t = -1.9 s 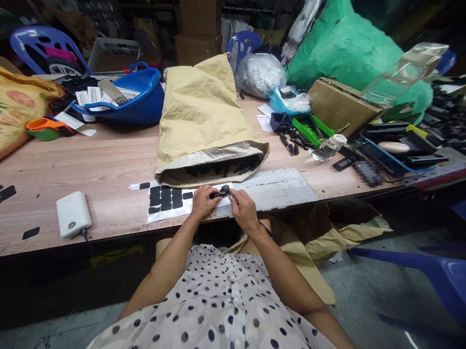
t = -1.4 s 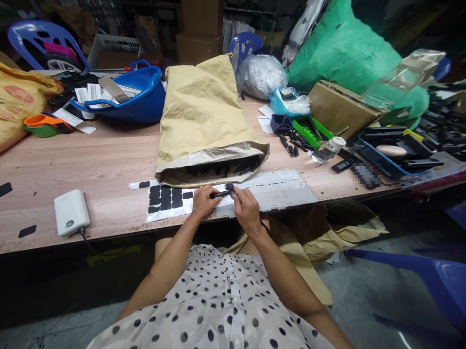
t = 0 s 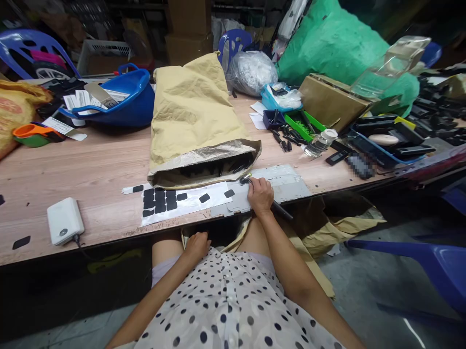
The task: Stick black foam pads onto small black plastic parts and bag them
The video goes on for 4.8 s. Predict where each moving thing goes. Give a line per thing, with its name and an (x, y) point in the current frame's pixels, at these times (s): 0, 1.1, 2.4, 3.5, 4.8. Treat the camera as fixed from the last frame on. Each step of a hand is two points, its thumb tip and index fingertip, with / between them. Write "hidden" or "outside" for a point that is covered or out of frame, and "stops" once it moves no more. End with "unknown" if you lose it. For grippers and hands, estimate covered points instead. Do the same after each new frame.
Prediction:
small hammer with black handle: (248, 180) (248, 180) (224, 191) (225, 189) (236, 189)
right hand: (251, 184)/(248, 179) (251, 185)/(249, 179) (228, 196)/(221, 191) (228, 196)/(220, 188) (238, 194)/(232, 189)

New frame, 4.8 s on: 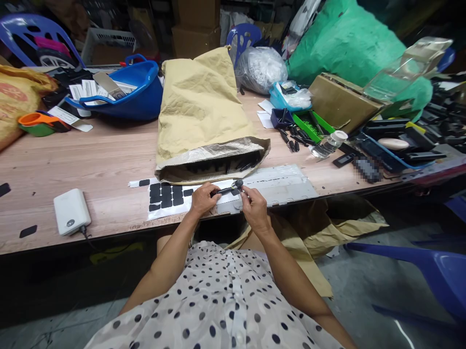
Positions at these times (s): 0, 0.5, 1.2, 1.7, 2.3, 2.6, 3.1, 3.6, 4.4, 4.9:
small hammer with black handle: (241, 187) (232, 189) (231, 188) (259, 180) (258, 179) (257, 178) (257, 178) (257, 178) (231, 188) (233, 189)
slim black plastic part: (221, 191) (221, 192) (221, 192) (223, 191) (222, 232) hidden hidden hidden hidden hidden
left hand: (218, 195)/(221, 191) (220, 194)/(222, 192) (219, 194)/(222, 192) (217, 190)/(220, 192) (218, 232)/(222, 230) (219, 231)/(219, 235) (228, 169)/(226, 171) (220, 194)/(221, 191) stops
right hand: (243, 192)/(236, 187) (235, 195)/(229, 187) (236, 194)/(229, 187) (263, 186)/(258, 179) (261, 186)/(259, 178) (261, 186)/(259, 178) (260, 186)/(257, 178) (261, 186)/(258, 178) (234, 195)/(226, 187) (239, 193)/(231, 187)

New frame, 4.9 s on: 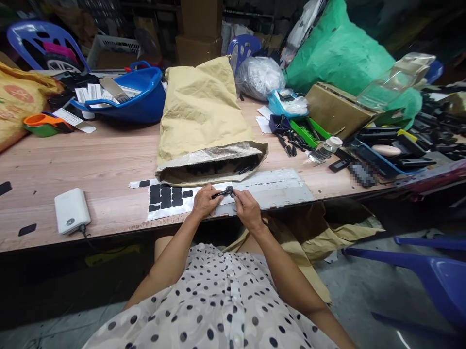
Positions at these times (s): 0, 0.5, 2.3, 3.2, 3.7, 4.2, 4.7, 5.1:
small hammer with black handle: (232, 192) (249, 184) (247, 183) (247, 184) (229, 189) (227, 191) (233, 188) (239, 187)
right hand: (238, 196)/(230, 190) (255, 188)/(249, 183) (251, 189)/(247, 183) (252, 189)/(247, 183) (233, 194)/(226, 189) (232, 195)/(225, 190) (236, 194)/(229, 188) (243, 192)/(237, 186)

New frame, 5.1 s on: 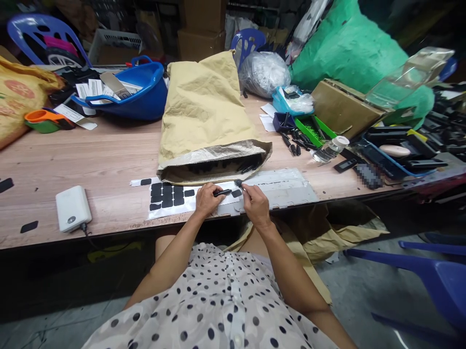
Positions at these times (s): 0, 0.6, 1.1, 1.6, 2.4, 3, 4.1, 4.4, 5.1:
small hammer with black handle: (240, 186) (264, 175) (265, 173) (264, 173) (264, 172) (266, 175) (232, 194) (254, 181) (258, 181)
slim black plastic part: (223, 193) (222, 193) (225, 235) hidden hidden hidden hidden hidden hidden
slim black plastic part: hidden hidden hidden hidden (195, 173) (222, 195) (223, 197) (225, 191) (220, 187)
left hand: (222, 195)/(222, 193) (221, 195)/(221, 192) (223, 236)/(224, 235) (225, 210)/(223, 216) (199, 177)/(197, 176) (219, 199)/(222, 195) (222, 199)/(224, 196) (220, 193)/(222, 197) (216, 190)/(215, 195)
right hand: (245, 191)/(238, 185) (268, 181)/(265, 175) (267, 179)/(265, 173) (267, 179)/(265, 173) (266, 179)/(264, 173) (269, 180)/(267, 174) (237, 199)/(231, 191) (256, 187)/(251, 180) (261, 187)/(259, 181)

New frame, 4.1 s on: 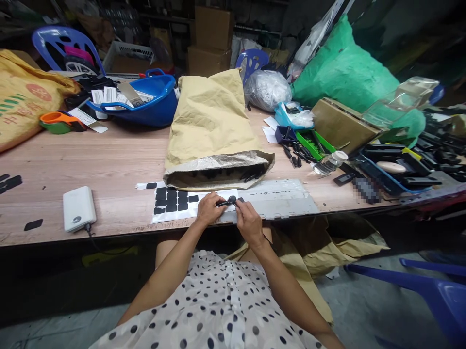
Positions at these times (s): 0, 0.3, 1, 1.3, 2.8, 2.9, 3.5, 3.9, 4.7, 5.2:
small hammer with black handle: (234, 202) (256, 189) (260, 190) (260, 190) (259, 191) (259, 190) (260, 189) (232, 199) (237, 200) (265, 190)
slim black plastic part: (224, 204) (227, 198) (222, 193) (223, 197) hidden hidden hidden hidden hidden hidden
slim black plastic part: hidden hidden hidden hidden hidden (193, 178) (223, 201) (221, 203) (224, 202) (225, 201)
left hand: (224, 206)/(226, 203) (223, 199)/(224, 203) (218, 196)/(217, 202) (222, 200)/(219, 200) (197, 178)/(195, 179) (195, 182)/(193, 183) (220, 205)/(221, 201) stops
right hand: (239, 206)/(233, 199) (258, 196)/(253, 188) (263, 196)/(261, 190) (263, 195)/(261, 189) (262, 196)/(260, 190) (262, 196)/(260, 190) (264, 195)/(260, 189) (236, 204)/(229, 197) (241, 204)/(234, 197) (269, 198)/(265, 191)

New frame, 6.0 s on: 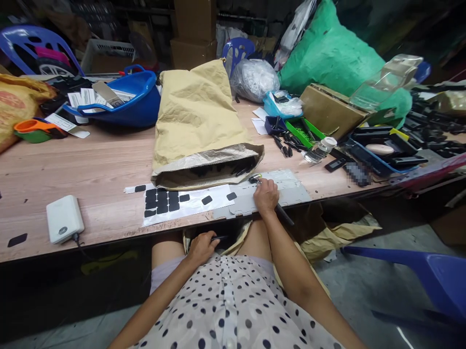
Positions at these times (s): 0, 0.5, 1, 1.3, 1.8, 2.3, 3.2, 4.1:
small hammer with black handle: (257, 179) (257, 179) (256, 179) (257, 180) (254, 180) (220, 199) (260, 181) (259, 179)
slim black plastic part: hidden hidden hidden (217, 198) (218, 199) (213, 201) (219, 197) (231, 235)
left hand: (215, 241)/(217, 240) (213, 183)/(213, 183) (204, 177)/(203, 178) (213, 202)/(213, 200) (214, 202)/(215, 199) (215, 202)/(216, 200) (216, 200)/(216, 200) (225, 237)/(227, 234)
right hand: (259, 186)/(257, 180) (259, 186)/(257, 180) (258, 186)/(256, 181) (258, 185)/(257, 181) (256, 186)/(253, 180) (225, 203)/(218, 197) (263, 188)/(260, 182) (261, 186)/(261, 180)

